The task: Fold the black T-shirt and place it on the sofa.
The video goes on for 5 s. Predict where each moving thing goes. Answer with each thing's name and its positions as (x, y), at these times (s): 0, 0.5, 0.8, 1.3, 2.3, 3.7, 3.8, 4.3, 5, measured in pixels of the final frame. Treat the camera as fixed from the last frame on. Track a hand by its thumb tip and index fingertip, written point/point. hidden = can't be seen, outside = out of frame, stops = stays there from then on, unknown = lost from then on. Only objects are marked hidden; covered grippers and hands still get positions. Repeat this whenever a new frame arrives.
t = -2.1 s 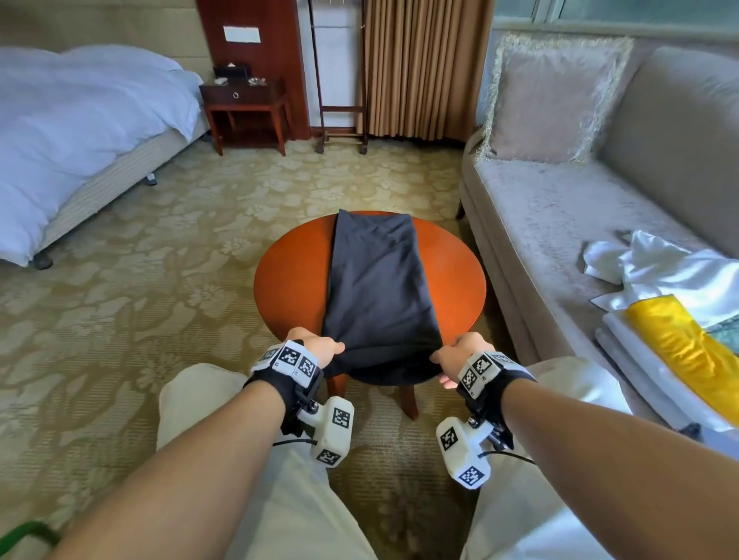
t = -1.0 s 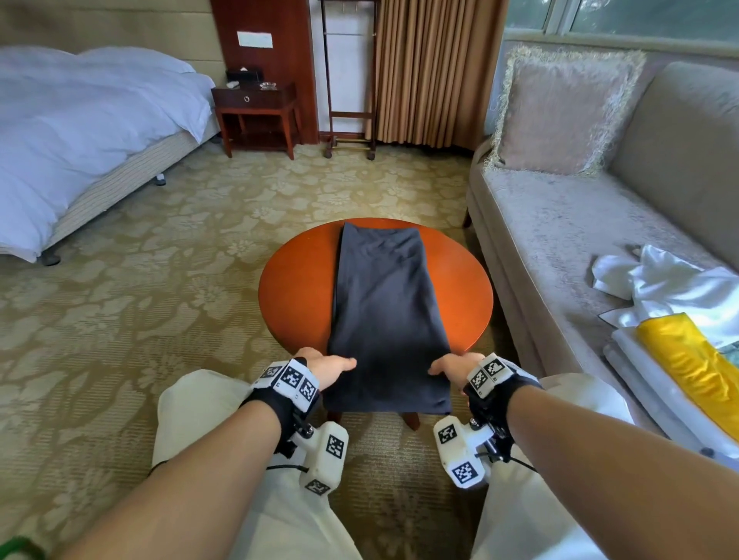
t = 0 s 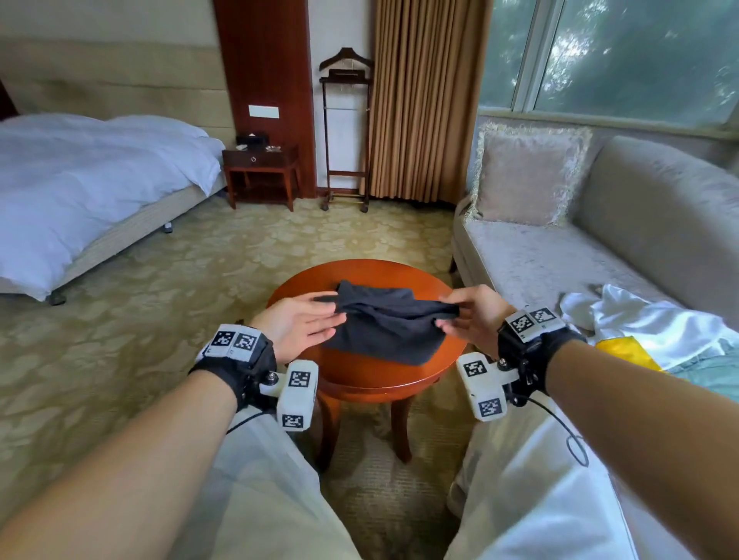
black T-shirt: (387, 323) (380, 322) (375, 314) stops
left hand: (333, 311)/(340, 296) (351, 301)/(344, 301) (352, 285)/(345, 286) (353, 279)/(351, 284) (349, 282)/(333, 287) (345, 323)/(325, 305) (352, 316)/(338, 295) (359, 309)/(347, 286) (361, 322)/(353, 291)
right hand: (445, 308)/(440, 303) (432, 316)/(433, 305) (423, 304)/(428, 300) (405, 289)/(415, 284) (394, 287)/(414, 294) (389, 326)/(411, 298) (377, 329)/(397, 293) (372, 342)/(391, 309) (378, 331)/(396, 299)

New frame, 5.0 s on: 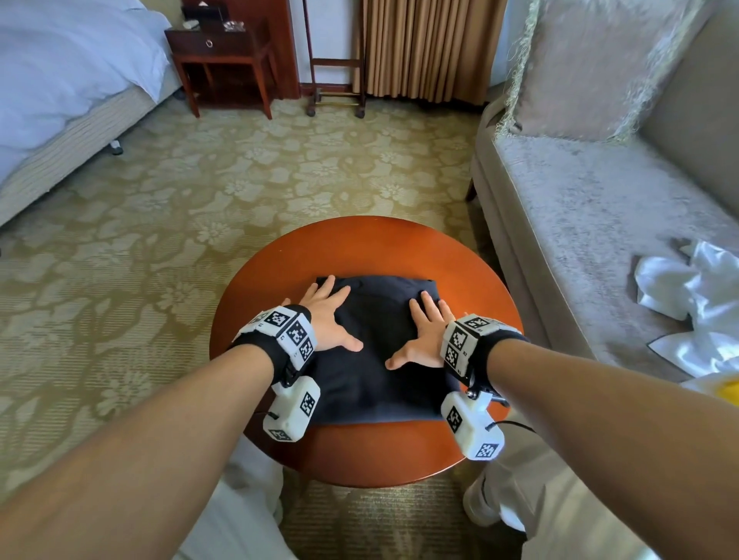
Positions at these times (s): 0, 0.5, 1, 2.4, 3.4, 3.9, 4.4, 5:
black T-shirt: (376, 346) (380, 355) (389, 412) (394, 352) (395, 357) (423, 382) (519, 412) outside
left hand: (359, 344)/(346, 285) (319, 388)/(302, 389) (328, 444)/(303, 397) (339, 328)/(321, 341) (379, 335)/(359, 307) (401, 368)/(341, 346) (498, 389)/(437, 379) outside
right hand: (386, 362)/(413, 298) (443, 401)/(461, 395) (461, 462)/(465, 460) (457, 332)/(461, 343) (413, 346)/(438, 317) (460, 383)/(493, 389) (586, 431)/(601, 446) outside

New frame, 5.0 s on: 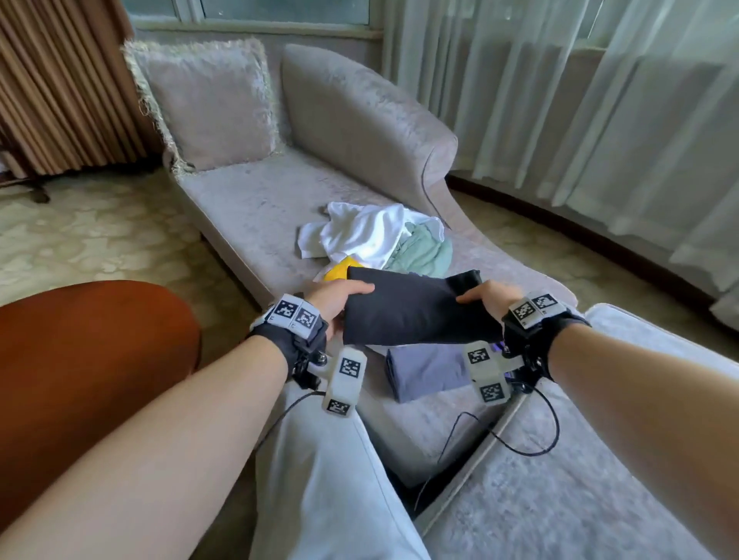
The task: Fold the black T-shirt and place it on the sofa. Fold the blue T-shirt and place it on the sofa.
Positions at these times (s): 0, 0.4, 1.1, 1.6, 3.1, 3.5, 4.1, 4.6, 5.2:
black T-shirt: (413, 308) (448, 349) (441, 357) (441, 357) (441, 357) (441, 357) hidden hidden hidden
blue printed T-shirt: (464, 303) (464, 303) (464, 303) (460, 297) (240, 162) outside outside outside outside
left hand: (379, 290)/(372, 293) (413, 344)/(403, 343) (421, 317)/(394, 327) (404, 293)/(372, 306) (166, 77)/(159, 93) outside outside outside outside
right hand: (457, 304)/(471, 311) (479, 325)/(490, 328) (491, 332)/(494, 334) (486, 309)/(495, 309) (316, 164)/(285, 160) outside outside outside outside

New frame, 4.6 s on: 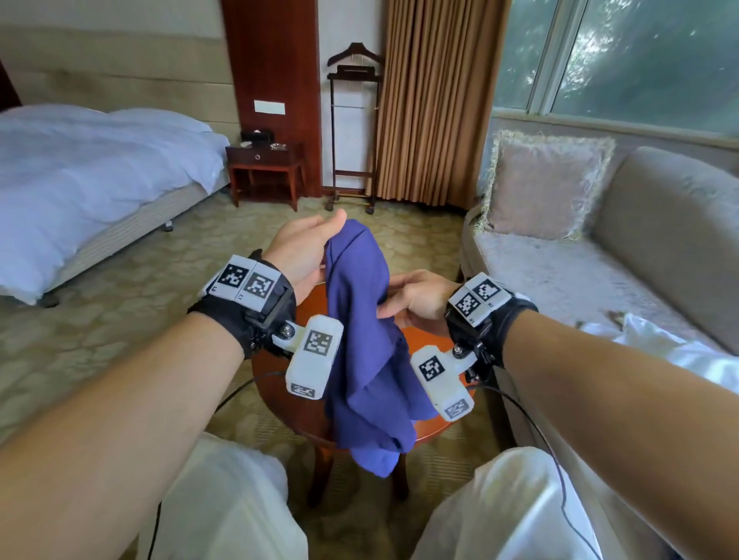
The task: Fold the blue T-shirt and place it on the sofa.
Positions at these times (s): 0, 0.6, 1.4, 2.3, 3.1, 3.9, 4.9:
blue printed T-shirt: (365, 341) (369, 344) (380, 350) (373, 328) (363, 339) (358, 364) (379, 393)
left hand: (346, 213)/(348, 224) (385, 282)/(363, 276) (361, 297)/(384, 255) (341, 212)/(336, 230) (315, 200)/(297, 223) (323, 272)/(326, 253) (244, 167)/(211, 199)
right hand: (375, 323)/(359, 300) (364, 241)/(371, 250) (358, 261)/(373, 274) (406, 249)/(411, 251) (397, 308)/(402, 250) (436, 230)/(429, 232) (495, 173)/(479, 195)

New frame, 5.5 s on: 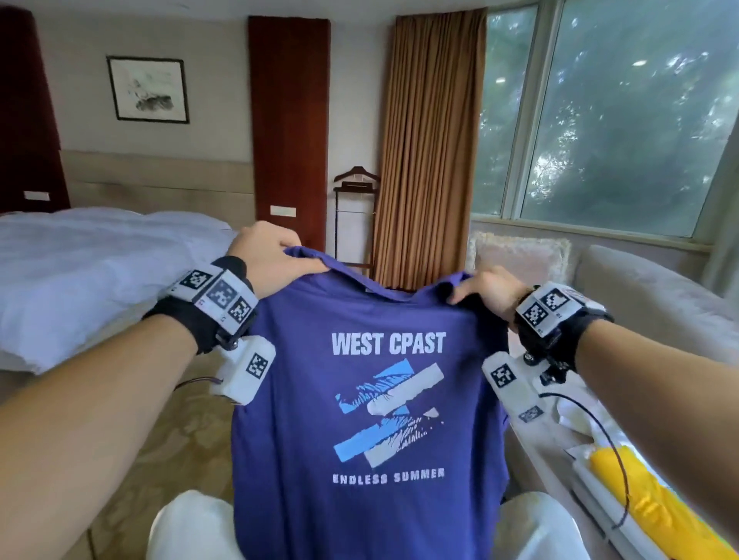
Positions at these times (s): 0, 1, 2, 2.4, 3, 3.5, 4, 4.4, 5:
blue printed T-shirt: (381, 421) (359, 432) (368, 433) (378, 434) (379, 428) (368, 441) (354, 425) (361, 437) (361, 431)
left hand: (328, 263)/(289, 269) (314, 357)/(302, 363) (367, 368)/(354, 368) (405, 394)/(391, 390) (390, 385)/(379, 377) (297, 387)/(290, 387) (267, 349)/(259, 358) (290, 389)/(280, 407) (269, 385)/(265, 399)
right hand: (440, 298)/(439, 298) (424, 371)/(424, 373) (450, 392)/(458, 400) (470, 392)/(471, 399) (410, 381)/(425, 373) (330, 388)/(351, 365) (310, 405)/(333, 378) stops

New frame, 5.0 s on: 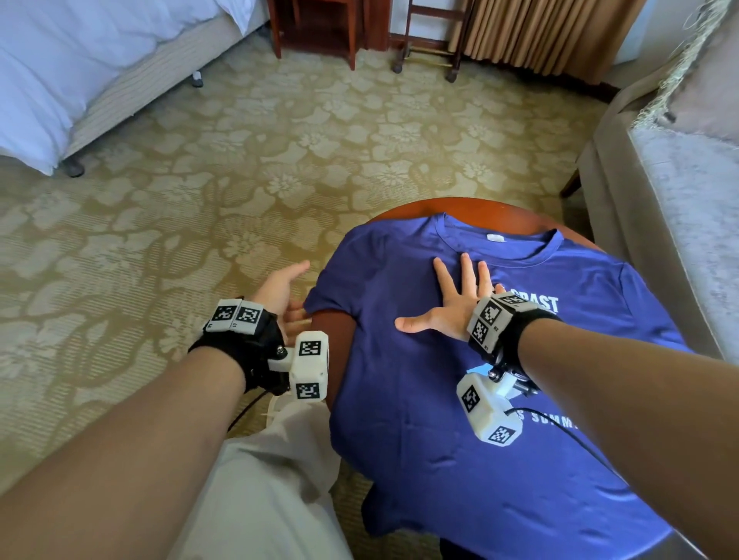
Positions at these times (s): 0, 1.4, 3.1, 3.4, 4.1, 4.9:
blue printed T-shirt: (485, 375) (477, 371) (506, 377) (500, 368) (497, 369) (507, 380)
left hand: (319, 267)/(313, 285) (309, 262)/(316, 288) (471, 276)/(450, 278) (588, 272)/(582, 279) (623, 288)/(610, 272) (604, 233)/(585, 238)
right hand: (393, 325)/(437, 261) (359, 326)/(402, 263) (630, 309)/(664, 309) (680, 374)/(690, 368) (689, 345)/(687, 357) (628, 314)/(616, 272)

